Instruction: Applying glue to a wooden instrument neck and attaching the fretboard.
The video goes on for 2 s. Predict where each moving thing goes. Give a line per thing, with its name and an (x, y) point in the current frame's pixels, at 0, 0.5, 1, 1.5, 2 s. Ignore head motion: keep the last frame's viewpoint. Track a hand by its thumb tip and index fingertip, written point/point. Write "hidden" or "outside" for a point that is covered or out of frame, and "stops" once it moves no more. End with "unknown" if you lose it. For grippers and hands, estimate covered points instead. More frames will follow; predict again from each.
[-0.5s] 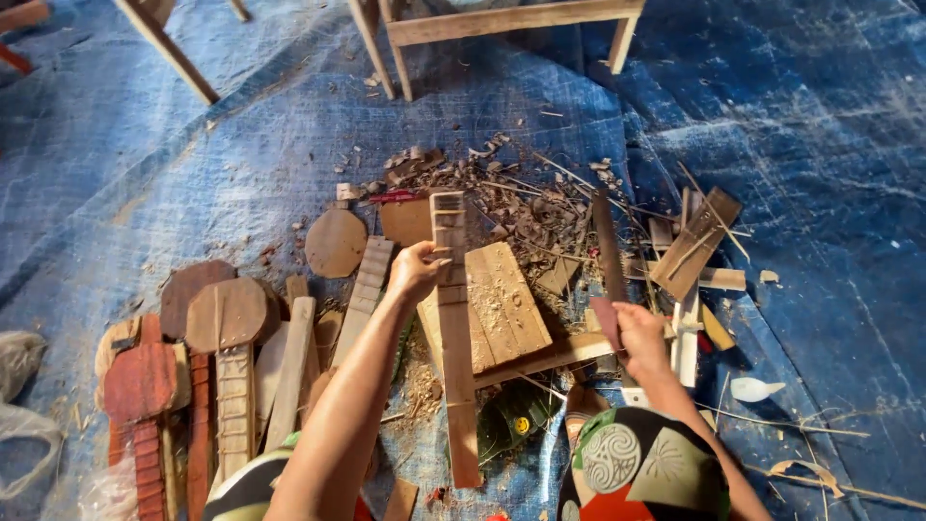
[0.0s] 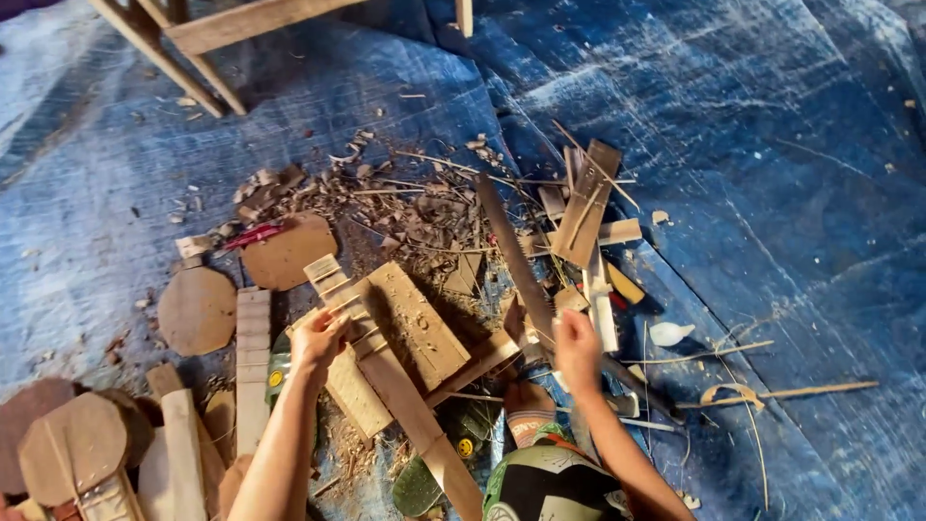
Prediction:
light wooden instrument neck with frets: (394, 388) (399, 385) (378, 377) stops
small white glue bottle: (668, 334) (678, 337) (691, 330) (563, 182) (275, 269)
left hand: (348, 319)/(339, 311) (340, 332)/(325, 324) (334, 338)/(331, 330) (314, 317)/(315, 316) (267, 290)/(266, 260)
right hand: (560, 325)/(565, 316) (661, 328)/(698, 333) (683, 321)/(700, 329) (556, 205)/(571, 165) (287, 285)/(273, 260)

